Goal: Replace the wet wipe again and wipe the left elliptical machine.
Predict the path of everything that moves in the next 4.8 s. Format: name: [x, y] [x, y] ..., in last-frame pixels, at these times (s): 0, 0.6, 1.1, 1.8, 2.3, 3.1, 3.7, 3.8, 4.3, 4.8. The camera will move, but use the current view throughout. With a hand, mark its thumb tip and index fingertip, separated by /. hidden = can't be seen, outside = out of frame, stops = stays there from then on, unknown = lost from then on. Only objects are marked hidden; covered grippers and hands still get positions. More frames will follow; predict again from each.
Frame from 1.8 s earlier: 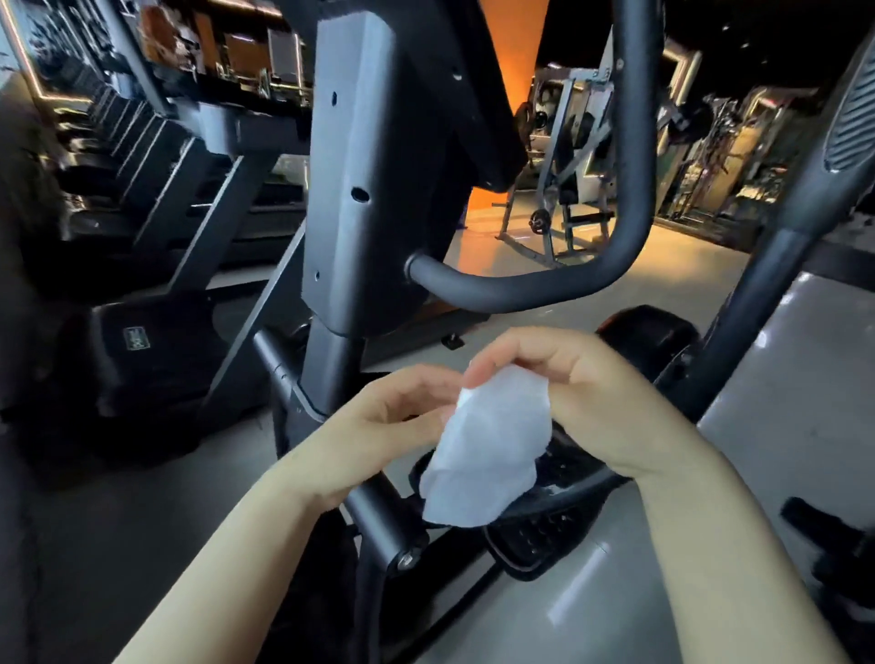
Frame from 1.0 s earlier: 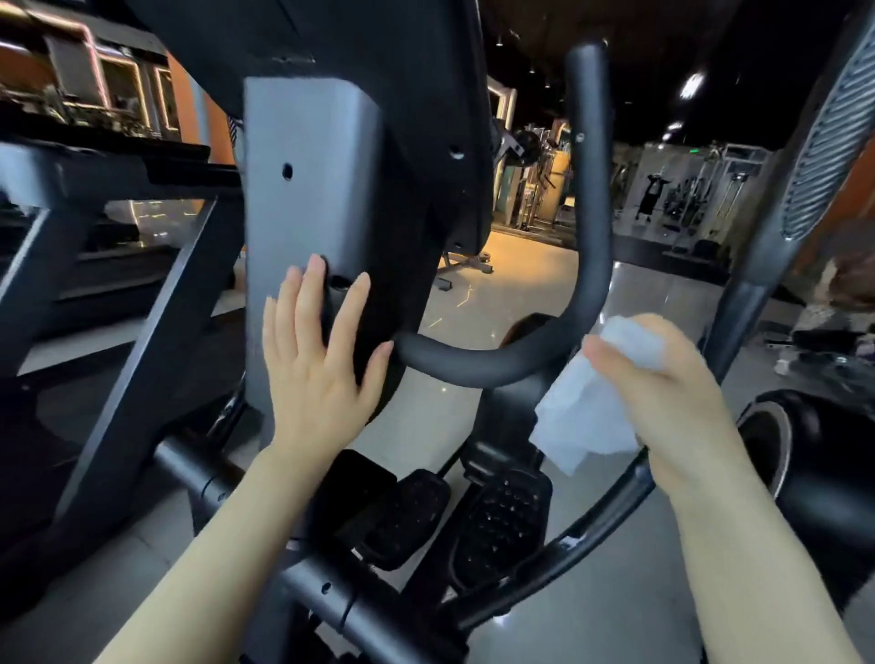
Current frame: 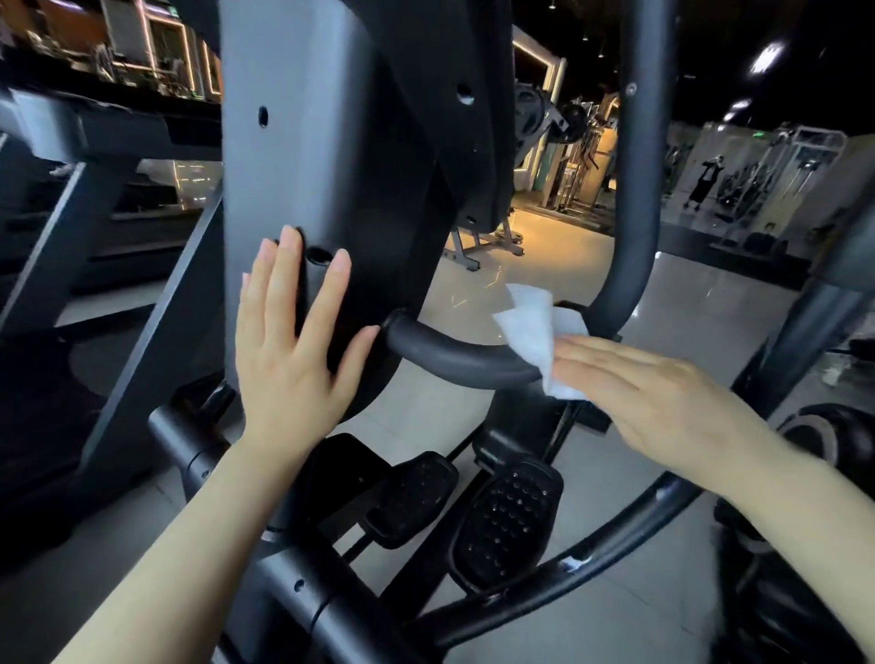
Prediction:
white wet wipe: [543, 340] [547, 322] [505, 327] [538, 328] [448, 339] [410, 331] [626, 376] [644, 420] [561, 463] [561, 470]
left hand: [360, 312]/[332, 252] [349, 309]/[333, 252] [351, 312]/[332, 253] [344, 312]/[330, 252] [334, 311]/[329, 254] [328, 311]/[328, 259] [371, 334]/[376, 281] [510, 394]/[513, 337] [546, 424]/[530, 423] [550, 402]/[552, 427]
right hand: [606, 384]/[550, 361] [523, 301]/[502, 340] [550, 326]/[506, 300] [521, 351]/[506, 344] [478, 379]/[447, 367] [435, 368]/[431, 383] [644, 402]/[608, 393] [639, 394]/[628, 399] [606, 435]/[597, 420] [556, 465]/[552, 428]

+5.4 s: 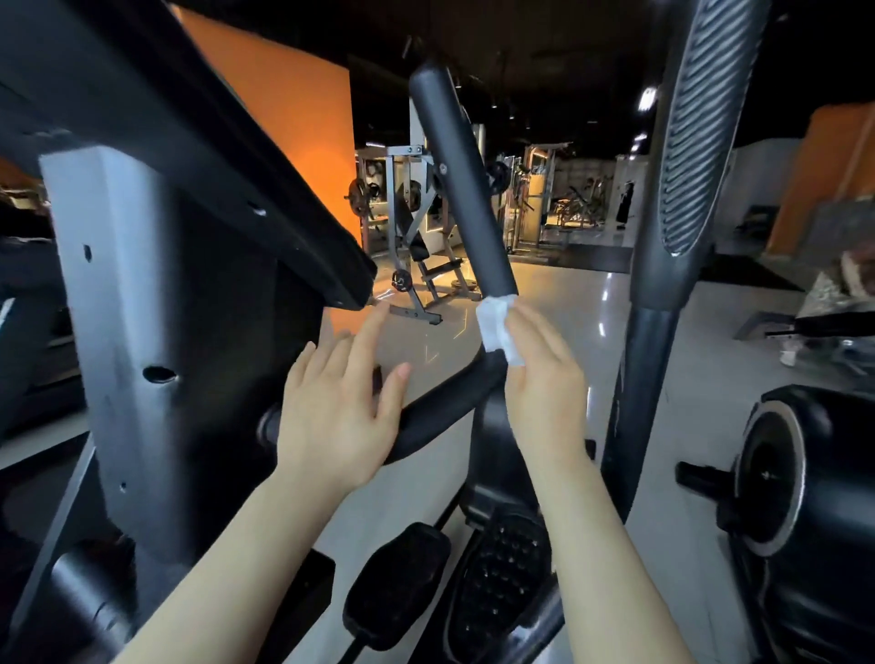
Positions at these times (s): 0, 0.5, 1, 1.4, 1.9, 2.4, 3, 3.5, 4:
white wet wipe: [499, 326] [457, 130] [484, 305] [418, 60] [490, 289] [510, 291] [421, 442] [457, 409] [479, 347]
left hand: [402, 363]/[386, 308] [386, 366]/[375, 302] [367, 360]/[349, 292] [361, 359]/[346, 292] [360, 358]/[345, 293] [360, 362]/[350, 299] [359, 363]/[353, 311] [340, 419]/[343, 362] [221, 464]/[198, 406]
right hand: [533, 356]/[513, 319] [437, 138]/[430, 116] [487, 320]/[477, 332] [431, 54]/[422, 62] [510, 343]/[471, 294] [534, 309]/[500, 285] [451, 485]/[409, 420] [454, 463]/[456, 396] [486, 371]/[461, 340]

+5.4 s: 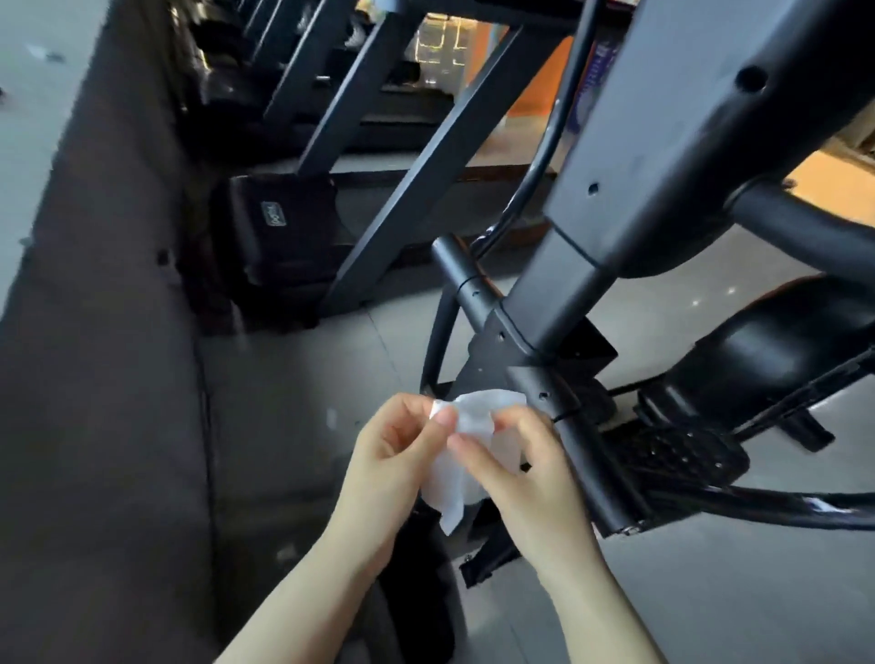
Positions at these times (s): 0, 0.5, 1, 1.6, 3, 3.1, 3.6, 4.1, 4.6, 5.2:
white wet wipe: [472, 445] [450, 422] [423, 174] [565, 73] [596, 97] [595, 87] [645, 50] [603, 85] outside outside
left hand: [459, 399]/[455, 428] [455, 397]/[450, 400] [409, 179]/[416, 164] [512, 58]/[519, 48] [563, 43]/[607, 36] [572, 32]/[610, 29] [612, 12]/[661, 30] [611, 19]/[655, 35] [615, 4]/[658, 25] outside
right hand: [453, 439]/[470, 427] [462, 398]/[484, 369] [428, 154]/[435, 171] [586, 82]/[586, 71] [586, 97]/[611, 92] [574, 93]/[604, 91] [632, 68]/[677, 18] [594, 83]/[622, 77] outside outside

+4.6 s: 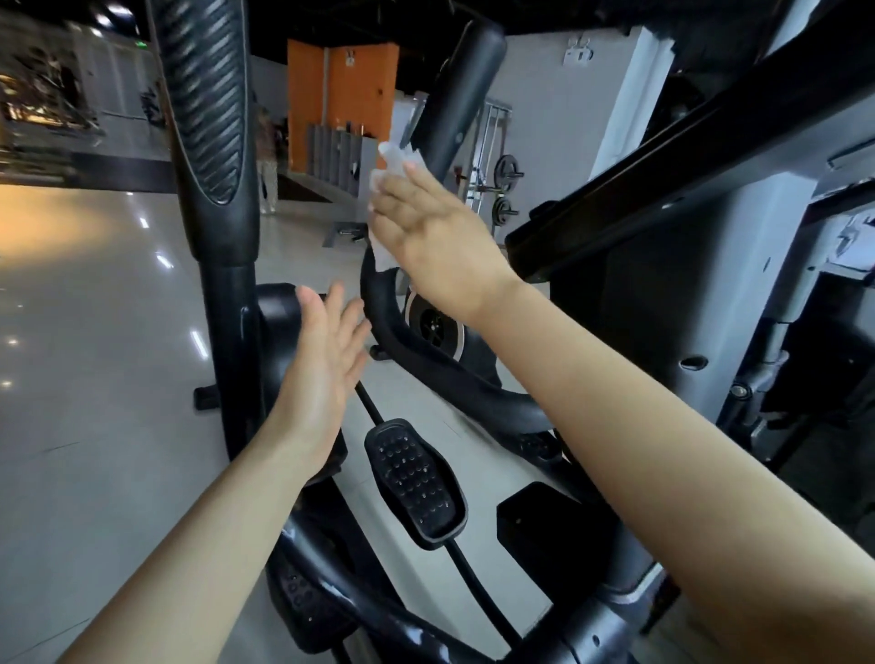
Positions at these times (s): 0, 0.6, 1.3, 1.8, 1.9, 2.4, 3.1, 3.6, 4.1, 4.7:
white wet wipe: [391, 199] [490, 3] [544, 56] [410, 197] [401, 232] [426, 28] [376, 343] [479, 413] [462, 390] [354, 289]
left hand: [304, 289]/[345, 277] [345, 223]/[370, 216] [334, 249]/[348, 229] [339, 257]/[355, 237] [327, 256]/[348, 233] [340, 325]/[343, 281] [341, 418]/[337, 364] [373, 407]/[366, 362] [418, 407]/[411, 364] [321, 387]/[329, 346]
right hand: [405, 228]/[396, 223] [523, 81]/[481, 6] [551, 126]/[584, 21] [433, 259]/[432, 193] [421, 292]/[418, 230] [447, 76]/[420, 21] [414, 385]/[402, 387] [534, 427]/[487, 444] [527, 421]/[480, 428] [380, 310]/[378, 318]

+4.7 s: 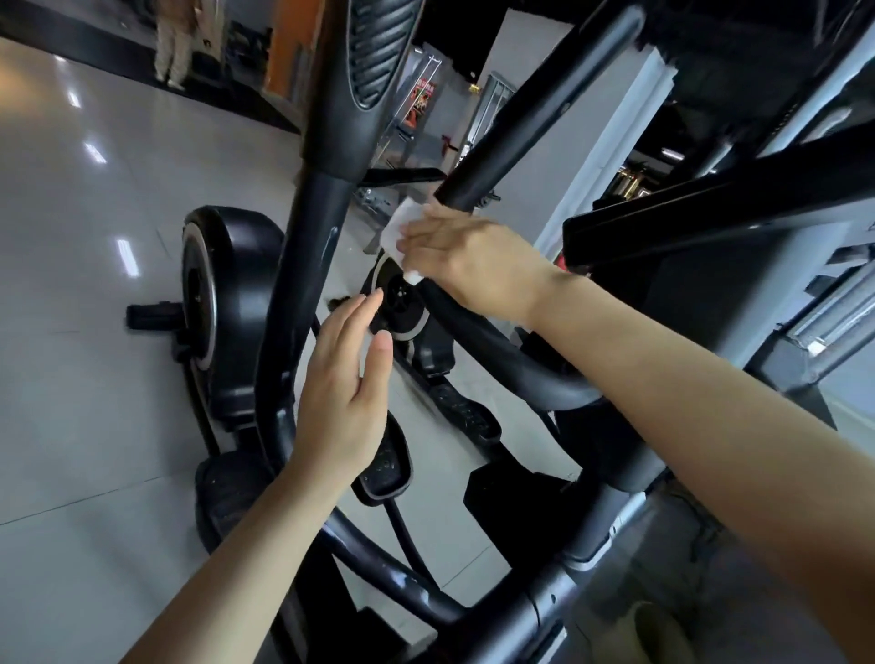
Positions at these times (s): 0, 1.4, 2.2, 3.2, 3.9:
white wet wipe: [406, 235] [470, 165] [565, 400] [444, 270] [601, 391]
left hand: [379, 329]/[377, 289] [425, 279]/[415, 232] [456, 351]/[454, 309] [413, 340]/[424, 302] [538, 397]/[530, 357]
right hand: [431, 264]/[421, 271] [479, 221]/[460, 188] [590, 427]/[555, 409] [465, 315]/[441, 270] [627, 440]/[595, 396]

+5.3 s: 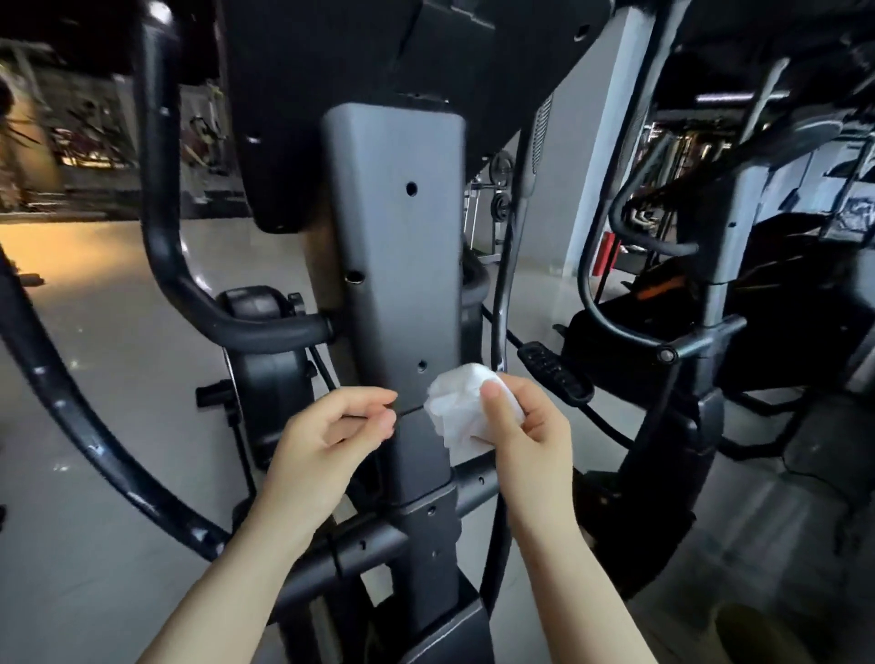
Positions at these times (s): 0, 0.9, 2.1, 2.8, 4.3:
white wet wipe: [469, 408] outside [156, 269] [52, 6] [145, 212]
left hand: [388, 419]/[402, 404] outside [165, 261]/[159, 261] [134, 116]/[146, 93] [148, 185]/[149, 165]
right hand: [487, 384]/[469, 387] outside [157, 264]/[155, 262] outside [113, 226]/[134, 213]

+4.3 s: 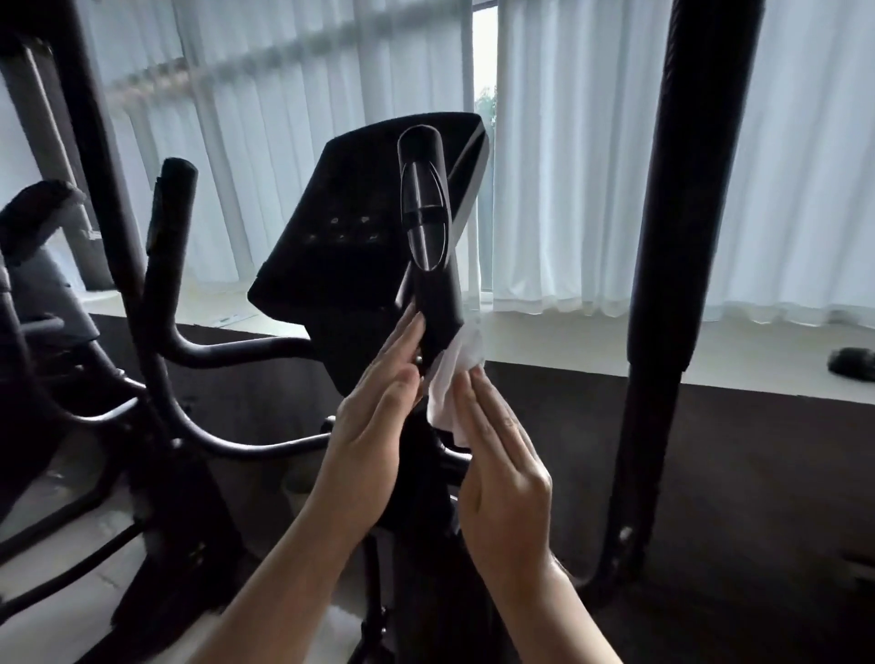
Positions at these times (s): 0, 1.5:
white wet wipe: [453, 383] [420, 164]
left hand: [418, 366]/[431, 313] [346, 377]/[371, 327]
right hand: [493, 417]/[473, 375] [419, 232]/[405, 226]

